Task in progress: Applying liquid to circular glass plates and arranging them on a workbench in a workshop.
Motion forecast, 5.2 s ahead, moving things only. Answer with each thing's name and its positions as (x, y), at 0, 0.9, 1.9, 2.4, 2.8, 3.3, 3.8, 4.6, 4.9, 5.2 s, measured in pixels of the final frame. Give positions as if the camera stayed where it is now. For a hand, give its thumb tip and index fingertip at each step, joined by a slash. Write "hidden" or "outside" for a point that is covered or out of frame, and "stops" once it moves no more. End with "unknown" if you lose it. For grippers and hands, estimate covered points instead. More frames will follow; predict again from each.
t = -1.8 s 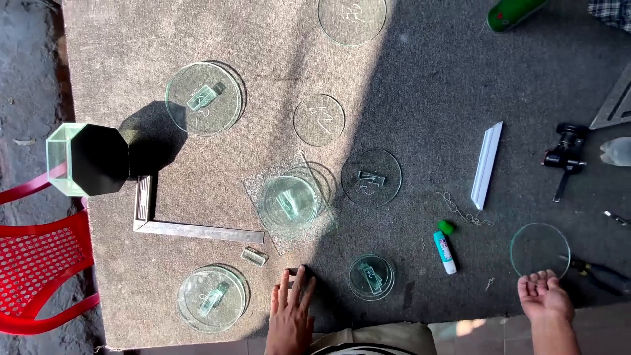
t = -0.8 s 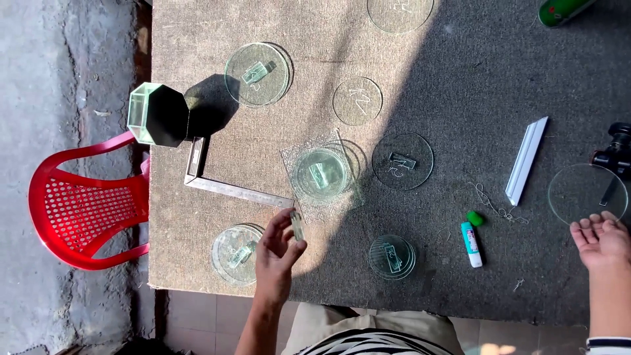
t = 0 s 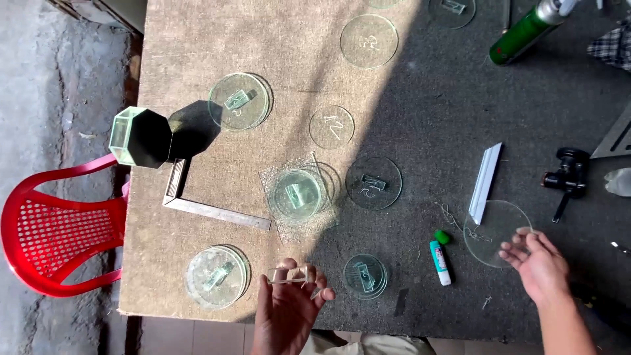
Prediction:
clear round glass disc: (498, 234) (435, 138) stops
small rectangular glass block: (288, 279) (302, 271) (330, 247) (328, 264) (326, 275) (322, 277) (313, 271) stops
left hand: (261, 276)/(293, 268) (304, 267)/(309, 267) (334, 250)/(334, 254) (319, 272)/(319, 268) (324, 289)/(325, 266) (317, 284)/(322, 274) (303, 285)/(306, 266) (257, 210)/(267, 211) (242, 215)/(263, 208) (237, 211)/(257, 202)
right hand: (529, 236)/(516, 233) (496, 209)/(497, 198) (419, 279)/(406, 274) (508, 288)/(499, 278) (492, 270)/(482, 262) (446, 272)/(438, 265) (377, 263)/(369, 258) (331, 205)/(331, 189) (331, 202)/(326, 192) (327, 200)/(320, 196)

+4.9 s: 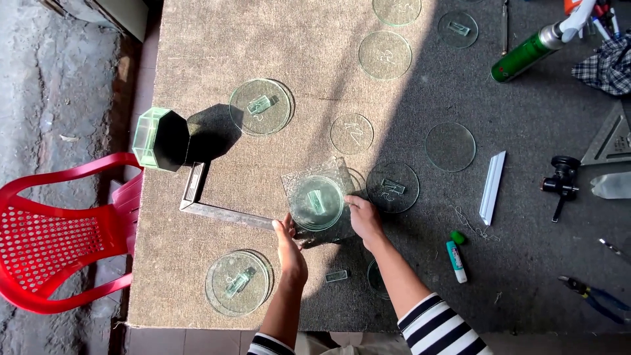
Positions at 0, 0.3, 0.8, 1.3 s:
square textured glass plate with stacked glass discs: (317, 202) (313, 203) (315, 206) (332, 213)
left hand: (272, 219)/(286, 213) (267, 215)/(281, 207) (299, 217)/(290, 211) (318, 233)/(297, 216)
right hand: (352, 206)/(345, 196) (349, 204)/(341, 200) (350, 206)/(343, 201) (366, 219)/(357, 213)

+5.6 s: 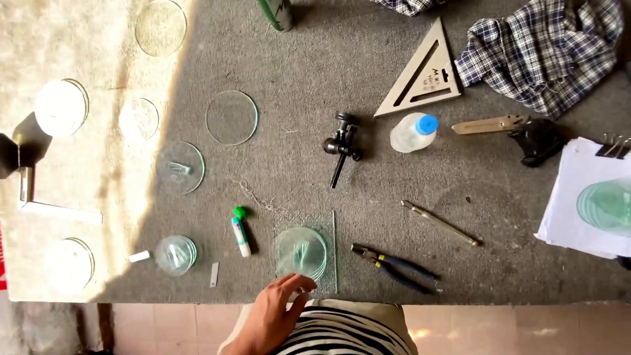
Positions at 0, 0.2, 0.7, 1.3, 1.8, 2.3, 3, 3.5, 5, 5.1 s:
small black glue bottle with white label: hidden (437, 291) outside (256, 347) (268, 293) (263, 291) (260, 288) (259, 286) (232, 331) (235, 335)
black pointed bottle cap: hidden hidden outside (206, 341) (210, 321) (209, 322) (211, 318) (212, 315) (202, 326) (196, 331)
left hand: (307, 293)/(313, 291) (337, 313)/(336, 290) (265, 336)/(256, 337) (251, 312)/(232, 335) (237, 315)/(238, 330) (235, 319)/(237, 333) (238, 316)/(238, 330) (238, 315)/(237, 328) (244, 319)/(247, 315) (243, 317)/(246, 312)
right hand: (604, 269)/(605, 258) (444, 294)/(438, 292) (298, 353)/(292, 335) (284, 341)/(287, 321) (300, 287)/(305, 280) (298, 283)/(303, 279) (298, 281)/(303, 279) (299, 281)/(304, 280) (271, 333)/(277, 313) (266, 334)/(279, 322)

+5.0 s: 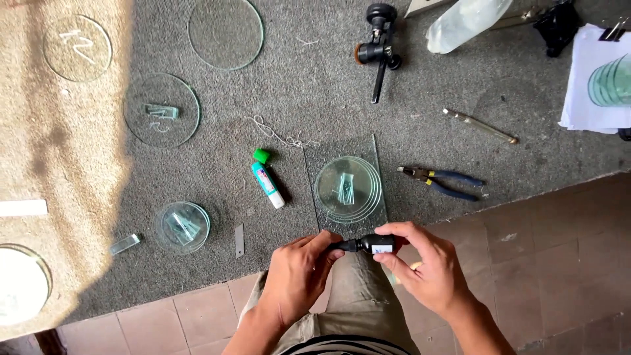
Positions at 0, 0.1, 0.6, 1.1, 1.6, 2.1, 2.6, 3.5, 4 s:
small black glue bottle with white label: (380, 244) (384, 248) (392, 247) (389, 258) (509, 105) (501, 108) (507, 101) stops
black pointed bottle cap: (345, 246) (351, 247) (364, 252) (381, 249) (530, 99) stops
left hand: (340, 250)/(337, 248) (342, 246)/(340, 243) (349, 244)/(345, 236) (360, 238)/(357, 233) (285, 258)/(283, 246) (189, 242)/(189, 233) (143, 235)/(139, 224) (247, 82)/(208, 15) (133, 265)/(117, 240)
right hand: (378, 256)/(380, 232) (377, 257)/(380, 243) (385, 255)/(388, 242) (384, 262)/(366, 247) (492, 109)/(509, 108) (487, 103)/(491, 118) (539, 137)/(552, 131) (390, 218)/(393, 201) (399, 214)/(397, 200)

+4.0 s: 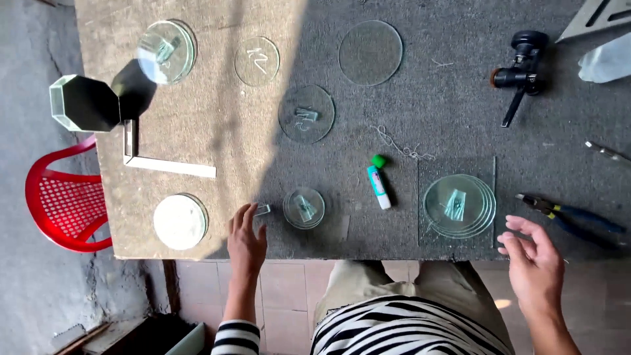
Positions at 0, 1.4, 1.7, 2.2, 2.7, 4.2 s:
small rectangular glass block: (260, 210) (443, 221) (439, 212) stops
left hand: (262, 226)/(255, 204) (454, 222)/(461, 191) (450, 220)/(458, 188) (453, 217)/(460, 187) (454, 214)/(460, 185) (455, 219)/(454, 182)
right hand: (508, 236)/(507, 223) (471, 220)/(469, 209) (475, 217)/(480, 202) (465, 218)/(475, 206) stops

